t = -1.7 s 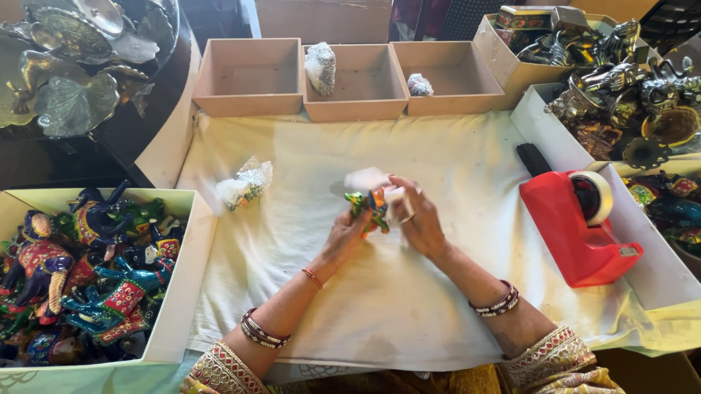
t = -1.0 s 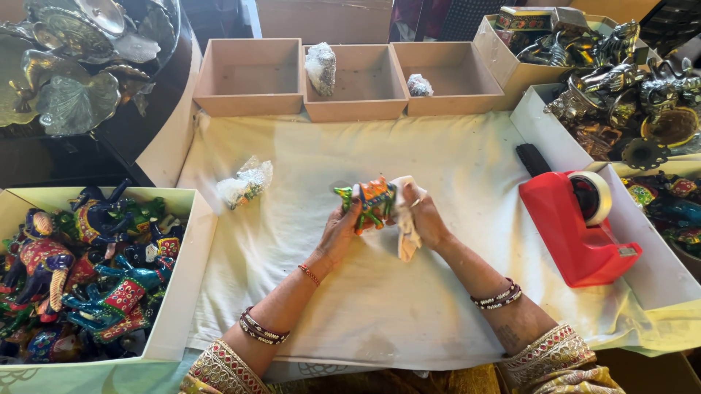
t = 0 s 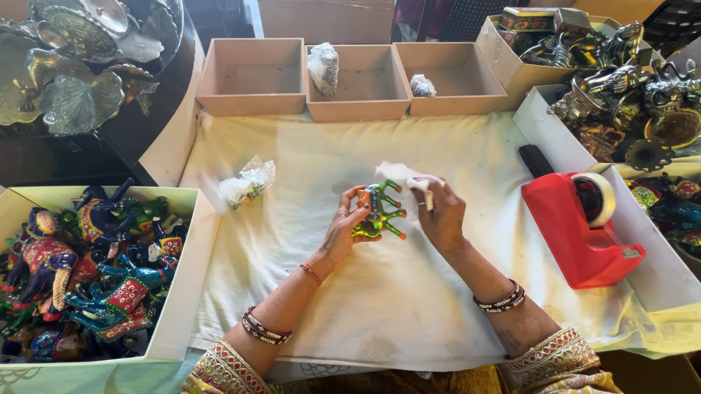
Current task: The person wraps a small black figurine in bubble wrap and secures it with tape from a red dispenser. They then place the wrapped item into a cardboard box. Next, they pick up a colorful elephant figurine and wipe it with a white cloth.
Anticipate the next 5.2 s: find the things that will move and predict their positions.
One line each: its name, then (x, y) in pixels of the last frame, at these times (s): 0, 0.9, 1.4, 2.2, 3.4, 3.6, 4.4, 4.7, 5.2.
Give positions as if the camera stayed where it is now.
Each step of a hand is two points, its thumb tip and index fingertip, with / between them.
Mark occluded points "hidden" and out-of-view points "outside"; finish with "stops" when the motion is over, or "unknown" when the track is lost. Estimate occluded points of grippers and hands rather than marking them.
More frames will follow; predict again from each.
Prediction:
green painted animal figurine with orange saddle: (375, 211) (384, 213) (382, 206) (395, 237) (380, 212) (375, 200) (393, 218) (385, 205) (371, 201)
white wiping cloth: (404, 180) (413, 199) (424, 197) (399, 206) (401, 203) (414, 191) (411, 198) (419, 194) (408, 230)
left hand: (369, 208)/(368, 188) (389, 228)/(387, 207) (382, 219)/(372, 200) (398, 248)/(392, 220) (384, 217)/(376, 201) (377, 212)/(372, 196) (400, 237)/(393, 211) (382, 217)/(383, 200) (370, 205)/(371, 192)
right hand: (416, 188)/(415, 182) (405, 192)/(402, 194) (423, 198)/(423, 191) (398, 188)/(404, 200) (408, 202)/(401, 170) (420, 187)/(421, 166) (421, 181)/(408, 195) (436, 170)/(415, 167) (394, 204)/(398, 210)

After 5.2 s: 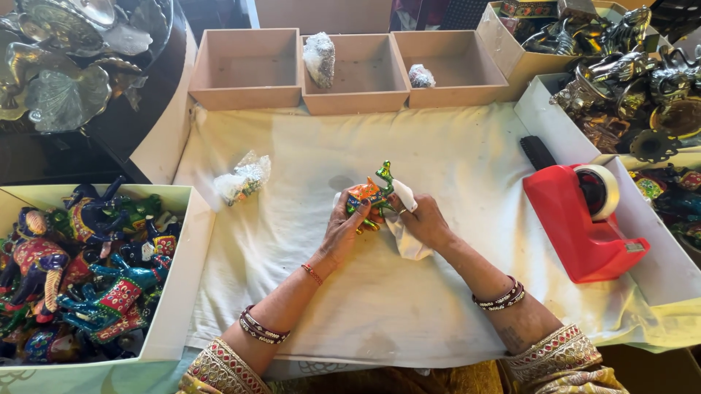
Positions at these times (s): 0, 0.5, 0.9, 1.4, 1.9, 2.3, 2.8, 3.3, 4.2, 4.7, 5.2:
green painted animal figurine with orange saddle: (368, 198) (364, 198) (365, 201) (355, 191) (369, 193) (371, 194) (351, 184) (349, 185) (389, 210) (353, 187) (372, 186)
white wiping cloth: (406, 227) (403, 225) (411, 231) (388, 216) (403, 231) (406, 231) (415, 196) (393, 186) (411, 197) (370, 194) (394, 191)
left hand: (368, 202)/(368, 188) (355, 193)/(362, 189) (355, 194)/(367, 193) (346, 188)/(353, 183) (347, 190)/(363, 185) (353, 192)/(368, 187) (345, 189)/(343, 179) (342, 188)/(338, 179) (386, 222)/(385, 204) (354, 197)/(349, 182) (354, 194)/(343, 182)
right hand: (392, 200)/(396, 207) (381, 213)/(383, 212) (385, 215)/(376, 213) (398, 211)/(400, 188) (386, 203)/(378, 203) (387, 206)/(382, 209) (404, 187)/(451, 145) (410, 208)/(398, 196) (417, 173)/(402, 180) (372, 230)/(377, 184) (391, 199)/(393, 178)

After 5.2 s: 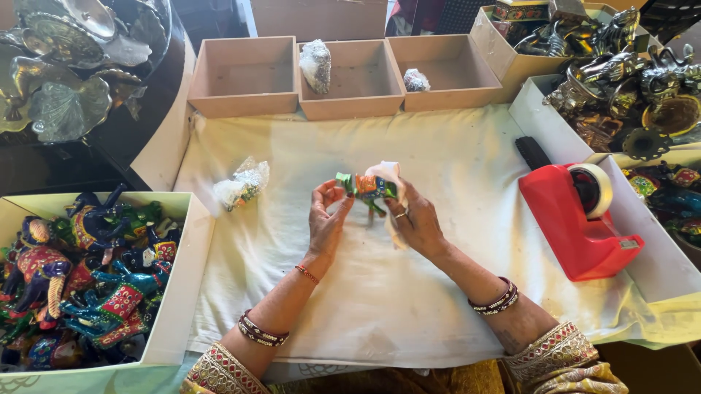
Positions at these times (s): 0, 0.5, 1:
green painted animal figurine with orange saddle: (369, 187) (367, 203) (357, 219)
white wiping cloth: (391, 192) (394, 199) (364, 200)
left hand: (352, 196)/(340, 183) (372, 210)/(368, 188) (366, 213)/(362, 193)
right hand: (389, 200)/(390, 179) (392, 193)/(397, 193) (381, 215)/(376, 186)

